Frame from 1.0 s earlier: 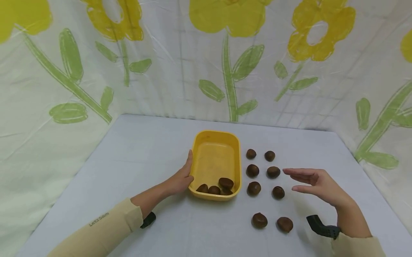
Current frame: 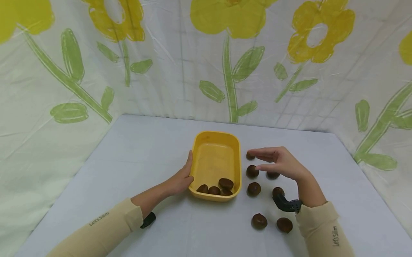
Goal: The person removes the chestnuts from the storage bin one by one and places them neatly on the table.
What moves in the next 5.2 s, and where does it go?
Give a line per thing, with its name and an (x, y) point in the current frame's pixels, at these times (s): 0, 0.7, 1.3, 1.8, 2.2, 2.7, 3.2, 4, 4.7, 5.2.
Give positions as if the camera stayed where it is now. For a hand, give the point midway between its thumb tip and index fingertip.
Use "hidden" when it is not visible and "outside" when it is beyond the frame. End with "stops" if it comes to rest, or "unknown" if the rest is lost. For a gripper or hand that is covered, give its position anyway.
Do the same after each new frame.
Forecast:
brown chestnut: (226, 183) (226, 183) (226, 183) (226, 183) (226, 183) (224, 183) (224, 183) (223, 172) (249, 155) (268, 152)
right hand: (251, 160) (227, 153) (211, 157) (209, 161) (212, 173) (216, 182) (221, 186) (218, 175) (244, 155) (262, 151)

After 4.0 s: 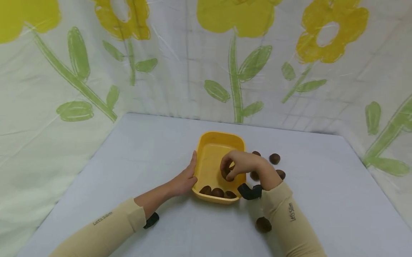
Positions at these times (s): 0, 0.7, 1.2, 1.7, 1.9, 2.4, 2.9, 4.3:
brown chestnut: (227, 173) (255, 157) (274, 154) (288, 154) (291, 154) (293, 157) (293, 159) (296, 161)
right hand: (222, 177) (249, 157) (268, 153) (284, 151) (287, 152) (288, 155) (290, 156) (291, 156)

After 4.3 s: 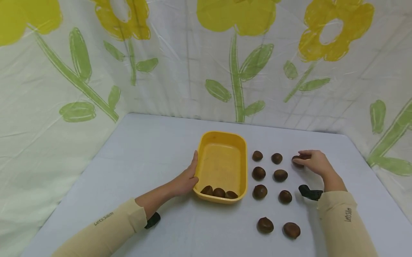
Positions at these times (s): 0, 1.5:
right hand: (293, 156) (273, 146)

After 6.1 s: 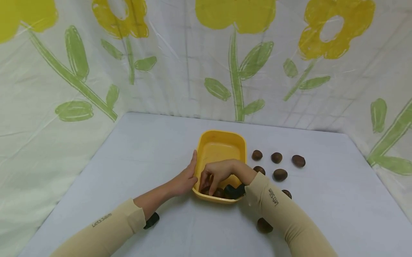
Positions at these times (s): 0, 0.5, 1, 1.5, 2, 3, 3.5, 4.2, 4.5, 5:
brown chestnut: (205, 191) (205, 189) (206, 177) (223, 168) (237, 160) (284, 162) (293, 167) (301, 178) stops
right hand: (202, 194) (201, 191) (201, 180) (217, 169) (233, 161) (282, 161) (290, 168) (298, 178) stops

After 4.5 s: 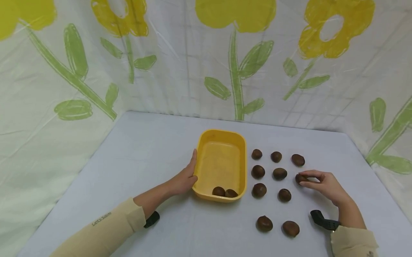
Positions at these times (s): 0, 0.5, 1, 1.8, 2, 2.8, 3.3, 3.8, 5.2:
right hand: (298, 180) (298, 179) (301, 178) (299, 165) (294, 162) (259, 155) (240, 156) (222, 159) (207, 178)

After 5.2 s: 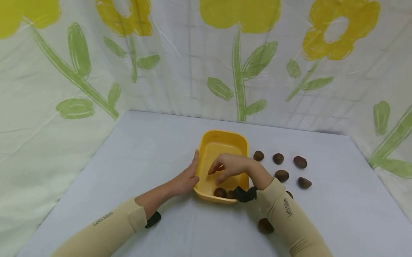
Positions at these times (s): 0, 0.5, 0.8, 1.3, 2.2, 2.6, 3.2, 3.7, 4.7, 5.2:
brown chestnut: (220, 193) (219, 193) (219, 193) (219, 191) (229, 173) (245, 167) (269, 171) (285, 176) (310, 196) (313, 204)
right hand: (209, 179) (214, 193) (217, 196) (219, 196) (226, 174) (242, 168) (268, 171) (287, 178) (308, 196) (310, 202)

